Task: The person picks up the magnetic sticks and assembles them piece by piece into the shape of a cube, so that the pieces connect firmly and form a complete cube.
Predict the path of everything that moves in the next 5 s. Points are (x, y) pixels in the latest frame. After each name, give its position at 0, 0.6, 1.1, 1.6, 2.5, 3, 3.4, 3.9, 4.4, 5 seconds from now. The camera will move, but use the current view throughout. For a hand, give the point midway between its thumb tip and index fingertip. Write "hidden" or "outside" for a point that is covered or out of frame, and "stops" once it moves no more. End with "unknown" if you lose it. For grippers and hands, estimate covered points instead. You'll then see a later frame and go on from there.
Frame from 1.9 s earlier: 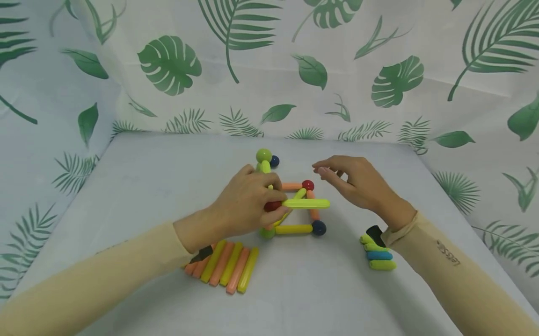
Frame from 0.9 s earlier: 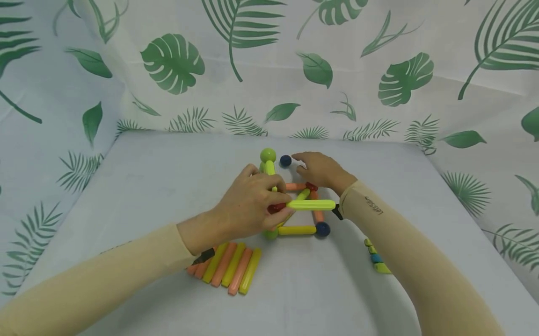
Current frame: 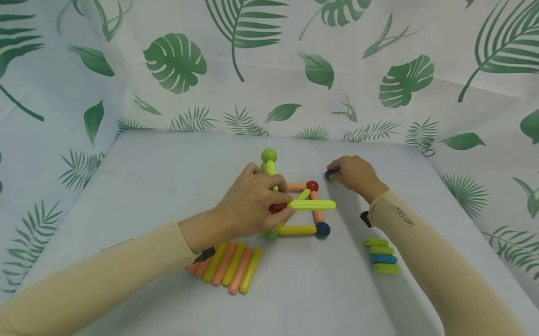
dark blue ball: (331, 175) (341, 209) (346, 205) stops
long yellow stick: (251, 271) (251, 271) (251, 271) (251, 271) (267, 289) (313, 268) (341, 227) (335, 219) stops
right hand: (339, 175) (349, 206) (356, 200) (340, 237) (285, 281) (321, 266) (344, 227) (339, 221) (357, 223) (376, 240)

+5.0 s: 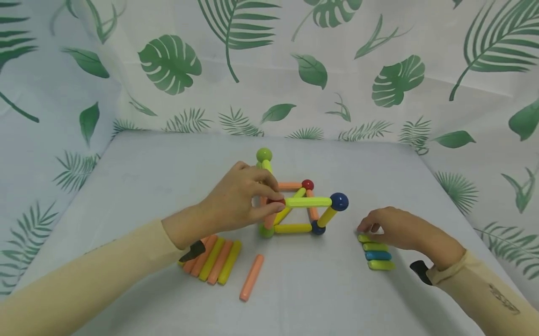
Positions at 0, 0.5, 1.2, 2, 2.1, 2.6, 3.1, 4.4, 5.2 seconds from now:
short lime stick: (368, 238) (355, 228) (284, 227) (282, 220) stops
long orange stick: (252, 277) (252, 277) (252, 277) (252, 277) (252, 277) (256, 287) (306, 227) (309, 220) (306, 215)
right hand: (370, 237) (355, 232) (296, 228) (302, 238) (289, 251) (273, 278) (312, 226) (312, 220) (311, 216)

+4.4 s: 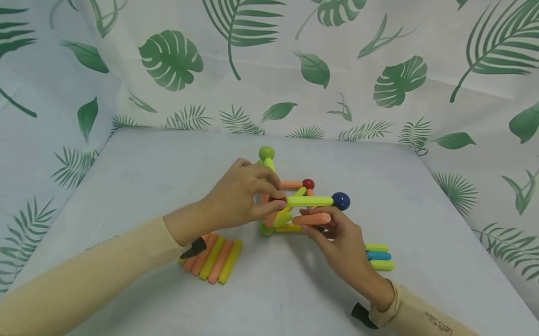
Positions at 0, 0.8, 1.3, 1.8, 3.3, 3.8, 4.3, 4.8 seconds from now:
magnetic stick cube frame: (294, 198) (294, 198) (294, 197) (295, 197) (297, 198) (296, 198) (292, 200) (281, 198)
long lime stick: (310, 201) (310, 201) (310, 201) (310, 201) (310, 201) (311, 197) (301, 200) (282, 195)
dark blue ball: (341, 201) (341, 201) (341, 201) (341, 201) (341, 201) (340, 195) (333, 202) (314, 207)
long yellow stick: (332, 212) (332, 212) (332, 212) (332, 212) (332, 212) (328, 215) (321, 222) (303, 224)
short lime stick: (284, 219) (284, 219) (284, 219) (284, 219) (284, 219) (285, 220) (277, 219) (260, 211)
long orange stick: (312, 219) (309, 214) (307, 225) (304, 220) (302, 213) (309, 209) (301, 212) (285, 209)
left hand: (293, 203) (292, 203) (293, 203) (292, 204) (308, 201) (292, 204) (281, 200) (265, 186)
right hand: (314, 219) (312, 216) (320, 218) (321, 216) (317, 215) (341, 196) (334, 205) (328, 204)

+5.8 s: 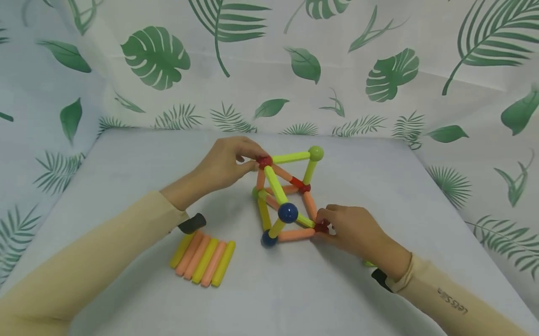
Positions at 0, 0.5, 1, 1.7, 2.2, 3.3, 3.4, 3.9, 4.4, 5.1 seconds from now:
magnetic stick cube frame: (289, 196) (288, 191) (286, 191) (285, 192) (284, 191) (286, 191) (286, 190) (285, 192) (284, 193) (260, 190)
long lime stick: (275, 185) (269, 175) (263, 166) stops
dark blue ball: (288, 213) (271, 199) (264, 196) (265, 195) (264, 195) (262, 194) (262, 194) (262, 198) (258, 198) (227, 195)
long yellow stick: (276, 229) (262, 214) (257, 214) (257, 214) (257, 214) (257, 214) (257, 214) hidden hidden hidden
long yellow stick: (224, 263) (224, 263) (224, 263) (224, 263) (224, 274) (295, 227) (298, 210) (295, 200) (292, 202) (260, 197)
left hand: (274, 161) (282, 167) (281, 199) (279, 198) (278, 198) (278, 197) (278, 197) (289, 203) (283, 202) (253, 199)
right hand: (326, 233) (315, 231) (313, 232) (247, 267) (246, 262) (309, 231) (311, 216) (308, 201) (320, 234) (305, 214)

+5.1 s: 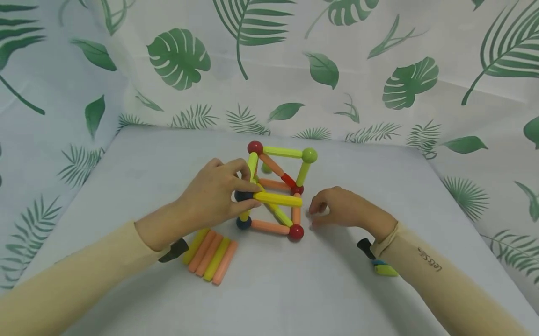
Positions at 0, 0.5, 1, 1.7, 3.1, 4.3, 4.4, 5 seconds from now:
magnetic stick cube frame: (277, 191) (276, 190) (273, 190) (273, 191) (272, 191) (276, 190) (278, 189) (287, 185)
dark blue ball: (244, 195) (243, 195) (239, 196) (241, 197) (244, 198) (250, 196) (251, 195) (263, 192)
long yellow stick: (278, 199) (277, 198) (273, 199) (275, 200) (278, 201) (283, 200) (284, 198) (296, 194)
green ball: (266, 168) (266, 168) (266, 168) (289, 165) (305, 220) (325, 197) stops
left hand: (270, 200) (267, 200) (264, 201) (265, 202) (269, 203) (275, 199) (277, 197) (287, 194)
right hand: (318, 218) (307, 169) (294, 164) (300, 167) (319, 218) (300, 233) (304, 229) (282, 255)

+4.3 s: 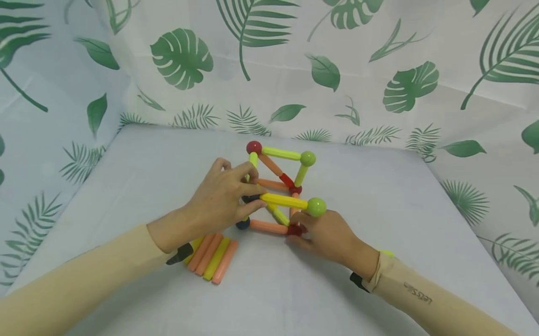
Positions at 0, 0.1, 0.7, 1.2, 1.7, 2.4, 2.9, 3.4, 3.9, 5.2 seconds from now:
magnetic stick cube frame: (277, 190) (279, 189) (288, 186) stops
dark blue ball: (251, 196) (253, 195) (264, 192) stops
long yellow stick: (284, 201) (285, 198) (297, 194) stops
long orange stick: (225, 261) (225, 261) (225, 261) (225, 271) (254, 274) (325, 229) (321, 215) (317, 210) stops
short lime stick: (387, 253) (387, 253) (387, 253) (387, 253) (387, 253) hidden hidden hidden hidden (348, 246)
left hand: (276, 200) (278, 198) (288, 195) (286, 194) (287, 194) (287, 195) (287, 193) (283, 189) stops
right hand: (300, 233) (304, 230) (282, 256) (244, 264) (271, 269) (330, 231) (328, 216) (324, 212) (332, 231) (346, 248)

